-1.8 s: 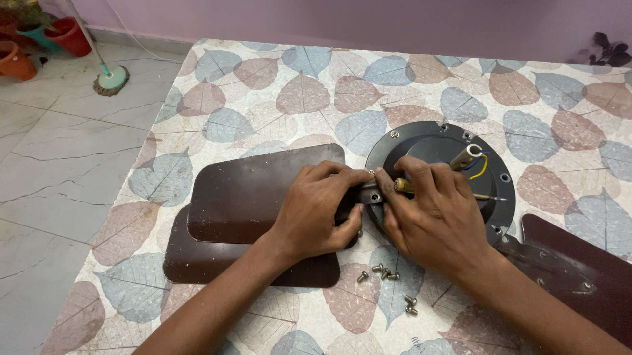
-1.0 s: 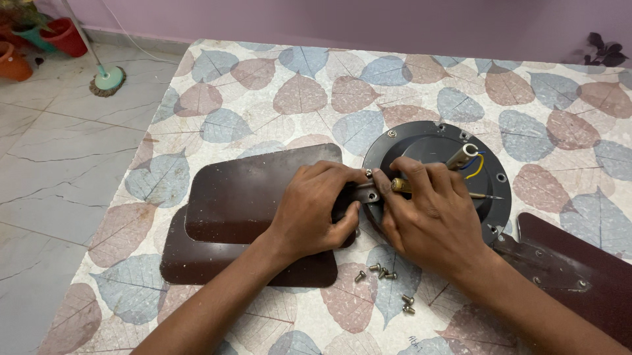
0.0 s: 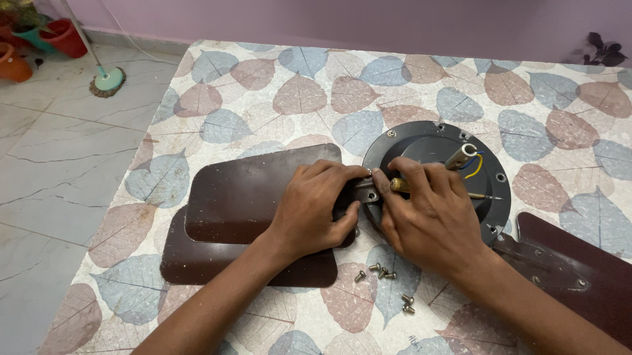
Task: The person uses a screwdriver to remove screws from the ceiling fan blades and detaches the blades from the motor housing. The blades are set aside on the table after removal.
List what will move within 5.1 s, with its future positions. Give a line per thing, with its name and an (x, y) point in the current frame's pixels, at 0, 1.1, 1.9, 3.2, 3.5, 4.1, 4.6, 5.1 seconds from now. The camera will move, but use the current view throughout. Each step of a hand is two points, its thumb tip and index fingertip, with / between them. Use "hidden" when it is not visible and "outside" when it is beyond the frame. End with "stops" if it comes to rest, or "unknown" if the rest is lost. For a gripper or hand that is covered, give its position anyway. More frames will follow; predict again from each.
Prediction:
left hand: (357, 205)/(362, 172) (358, 208)/(365, 173) (358, 206)/(362, 177) (356, 205)/(363, 178) (356, 206)/(361, 187) (360, 206)/(365, 182) (359, 208)/(363, 182) (359, 207)/(361, 190)

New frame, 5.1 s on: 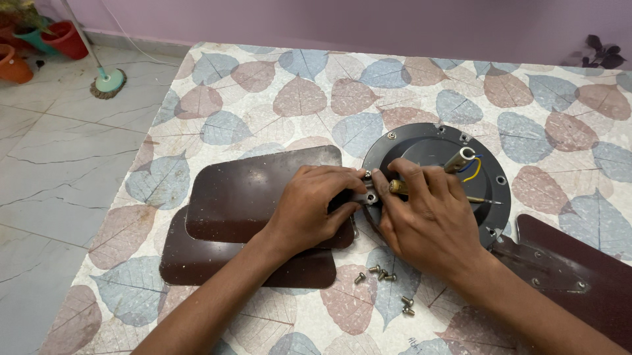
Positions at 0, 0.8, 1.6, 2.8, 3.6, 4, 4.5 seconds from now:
yellow-handled screwdriver: (433, 193) (433, 193) (432, 195) (431, 193) (562, 162) (549, 171) (513, 213)
dark brown fan blade: (265, 198) (265, 200) (266, 203) (264, 203) (283, 107) (290, 106) (296, 116)
small silver screw: (367, 175) (367, 175) hidden (359, 269) (359, 269) (359, 269) hidden
left hand: (359, 208)/(360, 191) (359, 207)/(358, 185) (362, 176)/(367, 171) (358, 214)/(348, 166) (326, 139)/(356, 131) (326, 147)/(363, 129) (404, 251)/(407, 233)
right hand: (386, 211)/(382, 175) (388, 213)/(379, 173) (385, 213)/(382, 176) (387, 215)/(380, 174) (540, 147)/(538, 116) (533, 176)/(519, 156) (536, 202)/(524, 176)

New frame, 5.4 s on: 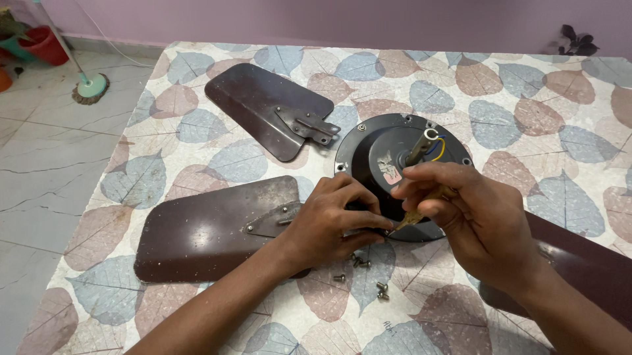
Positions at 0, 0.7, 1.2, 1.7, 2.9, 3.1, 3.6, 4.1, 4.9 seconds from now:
yellow-handled screwdriver: (425, 207) (419, 212) (415, 215) (410, 216) (412, 210) (441, 196) (464, 232) hidden hidden
small silver screw: (387, 233) (387, 232) (388, 233) (387, 232) (386, 230) (386, 230) (379, 220) hidden hidden
left hand: (380, 245)/(390, 229) (381, 245)/(389, 229) (381, 246)/(389, 229) (382, 246)/(389, 228) (385, 244)/(385, 224) (385, 239)/(382, 227) (376, 229)/(379, 217) (368, 282)/(378, 274) (362, 288)/(373, 282)
right hand: (422, 210)/(413, 173) (426, 210)/(415, 174) (419, 212)/(413, 175) (411, 215)/(399, 187) (420, 210)/(405, 181) (464, 186)/(456, 153) (480, 207)/(463, 188) (405, 299)/(400, 278) (400, 288)/(396, 266)

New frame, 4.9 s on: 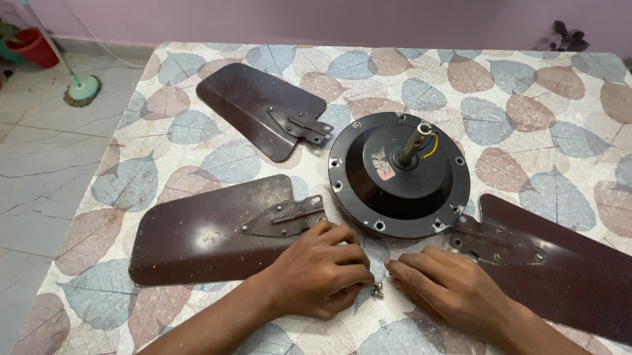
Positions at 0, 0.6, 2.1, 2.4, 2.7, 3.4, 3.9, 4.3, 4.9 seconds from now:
yellow-handled screwdriver: hidden hidden (405, 261) (416, 258) (421, 248) (439, 213) (404, 195) (403, 202) (392, 203)
small silver screw: (355, 124) (355, 124) (355, 124) (355, 124) (355, 124) (355, 124) (368, 227) stops
left hand: (357, 288)/(368, 282) (361, 260)/(369, 236) (368, 221)/(366, 199) (363, 213)/(347, 183) (343, 201)/(340, 190) (360, 233)/(370, 220) (362, 236)/(369, 221) stops
right hand: (394, 286)/(390, 266) (398, 287)/(391, 264) (401, 277)/(399, 234) (415, 266)/(411, 235) (417, 281)/(408, 261) (450, 207)/(457, 176) (406, 193)/(417, 160) (395, 205)/(402, 180) (403, 206)/(397, 183)

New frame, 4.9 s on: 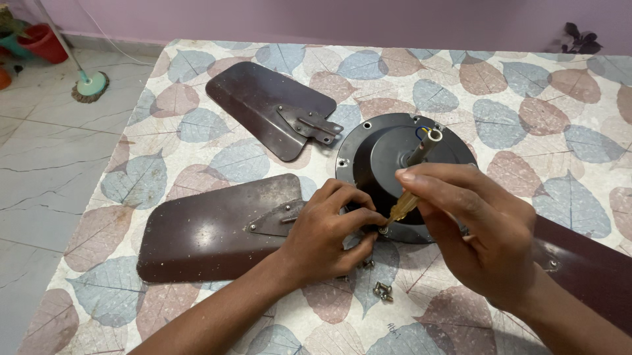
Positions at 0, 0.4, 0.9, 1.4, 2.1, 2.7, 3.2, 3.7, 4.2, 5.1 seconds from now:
yellow-handled screwdriver: (406, 204) (411, 207) (420, 229) (426, 244) (425, 248) (423, 248) (425, 248) hidden hidden hidden
small silver screw: (383, 231) (385, 232) (385, 232) (385, 228) (375, 228) (357, 252) (355, 254) (355, 254) (355, 254) hidden
left hand: (373, 237)/(380, 223) (375, 241)/(382, 224) (379, 241)/(374, 225) (380, 238)/(371, 225) (369, 234)/(364, 229) (353, 262)/(352, 256) (368, 237)/(356, 225) (364, 222)/(359, 201) (362, 220)/(356, 198) (370, 226)/(366, 208)
right hand: (417, 207)/(412, 184) (423, 204)/(410, 185) (445, 236)/(428, 217) (413, 266)/(403, 236) (416, 268)/(403, 237) (414, 266)/(399, 234) (414, 263)/(401, 236) (416, 253)/(436, 234) (422, 252)/(430, 228) (422, 252)/(427, 227)

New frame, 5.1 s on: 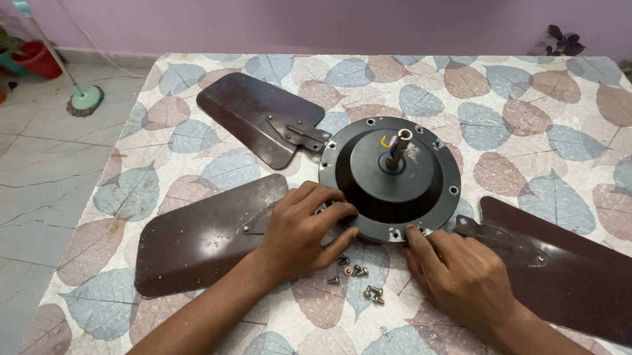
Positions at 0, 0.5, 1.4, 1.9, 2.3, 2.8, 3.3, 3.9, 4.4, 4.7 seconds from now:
round black fan motor housing: (390, 179) (391, 179) (387, 176) (385, 177) (383, 175) (375, 174) (365, 175) (367, 176) (369, 175) (366, 170)
left hand: (355, 230)/(350, 213) (357, 221)/(347, 179) (355, 226)/(343, 186) (353, 228)/(356, 195) (362, 246)/(375, 206) (361, 233)/(383, 220) (344, 222)/(381, 211) (348, 223)/(383, 222) (350, 240)/(376, 223) (368, 232)/(394, 217)
right hand: (407, 254)/(411, 229) (415, 247)/(418, 223) (438, 232)/(443, 186) (425, 244)/(433, 205) (435, 240)/(429, 207) (437, 225)/(428, 180) (449, 237)/(419, 188) (462, 221)/(425, 175) (472, 225)/(433, 172) (447, 238)/(415, 194)

